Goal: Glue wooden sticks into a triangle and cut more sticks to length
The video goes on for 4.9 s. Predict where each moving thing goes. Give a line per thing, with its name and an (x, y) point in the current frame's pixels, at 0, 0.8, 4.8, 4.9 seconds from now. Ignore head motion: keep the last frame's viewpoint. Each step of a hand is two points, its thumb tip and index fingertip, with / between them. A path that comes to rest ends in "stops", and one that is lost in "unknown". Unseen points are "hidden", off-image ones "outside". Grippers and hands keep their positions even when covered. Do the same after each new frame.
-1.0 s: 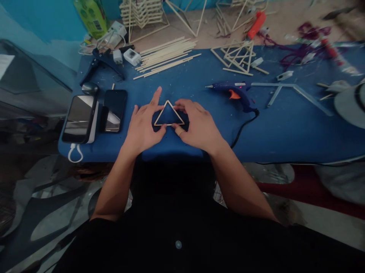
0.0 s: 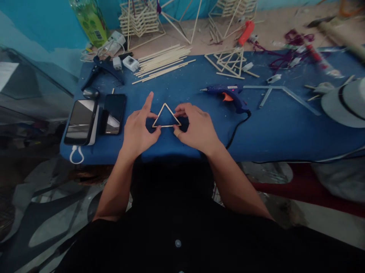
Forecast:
right hand: (177, 128)/(174, 114) (173, 128)/(171, 110) (179, 122)/(173, 118) (183, 120)/(175, 118)

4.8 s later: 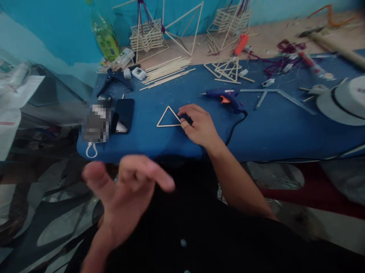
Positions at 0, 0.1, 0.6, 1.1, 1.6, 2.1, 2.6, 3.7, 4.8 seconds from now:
right hand: (182, 122)/(176, 119) (185, 120)/(178, 118) (200, 113)/(193, 113) (192, 115)/(187, 114) (176, 119)/(174, 114) (176, 118)/(174, 115) (173, 112)/(174, 111) (172, 115)/(173, 114) (173, 111)/(174, 112)

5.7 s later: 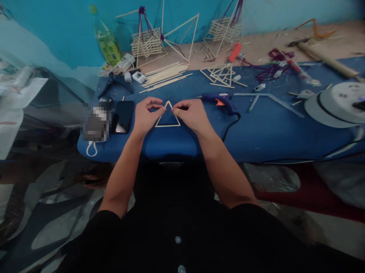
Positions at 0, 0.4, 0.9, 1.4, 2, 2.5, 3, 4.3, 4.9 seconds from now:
wooden stick triangle: (168, 118) (170, 113) (174, 104) (178, 95) (174, 98) (172, 100) (173, 102) (183, 95) (180, 100)
left hand: (165, 108)/(161, 104) (151, 94)/(150, 97) (146, 97)/(148, 97) (163, 111)/(169, 106) (182, 107)/(179, 107) (179, 107)/(176, 112) (181, 109)/(177, 114) (177, 91)/(175, 92) (175, 89)/(172, 94)
right hand: (172, 110)/(171, 112) (174, 106)/(174, 107) (180, 97)/(179, 98) (184, 89)/(185, 98) (180, 93)/(180, 98) (177, 102)/(175, 99) (178, 105)/(174, 106) (181, 89)/(180, 90) (179, 90)/(179, 91)

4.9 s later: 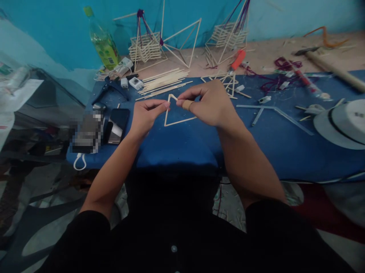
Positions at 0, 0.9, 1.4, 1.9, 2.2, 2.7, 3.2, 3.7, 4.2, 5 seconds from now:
wooden stick triangle: (177, 112) (172, 129) (172, 129) (172, 129) (172, 129) (167, 135) (168, 134) (167, 135) (171, 134) (175, 135)
left hand: (172, 101)/(169, 105) (154, 101)/(156, 104) unknown

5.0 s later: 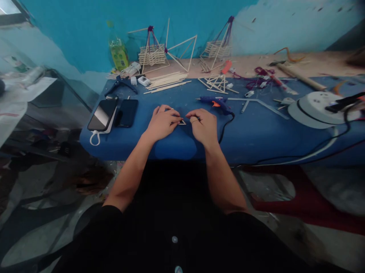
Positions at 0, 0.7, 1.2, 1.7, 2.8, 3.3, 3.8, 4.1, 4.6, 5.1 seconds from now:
left hand: (178, 121)/(184, 124) (177, 121)/(184, 122) (169, 124)/(170, 106) (170, 124)/(172, 108) (161, 123)/(169, 122) (162, 125)/(170, 126) (170, 133)/(171, 134) (170, 132)/(172, 133) (169, 134)/(172, 133) (161, 160)/(163, 163)
right hand: (192, 119)/(184, 119) (190, 119)/(185, 120) (182, 124)/(179, 120) stops

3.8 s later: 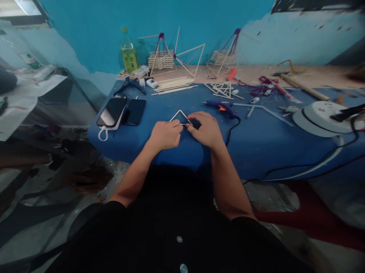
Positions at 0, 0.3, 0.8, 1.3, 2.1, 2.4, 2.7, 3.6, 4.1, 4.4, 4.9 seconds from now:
left hand: (176, 132)/(177, 134) (176, 132)/(178, 133) (175, 134)/(178, 133) (166, 159)/(168, 162) (163, 170)/(168, 169) (121, 130)/(107, 119) (126, 108)/(114, 98) (157, 113)/(152, 103) (175, 127)/(174, 107) (176, 128)/(176, 109) (177, 128)/(177, 111)

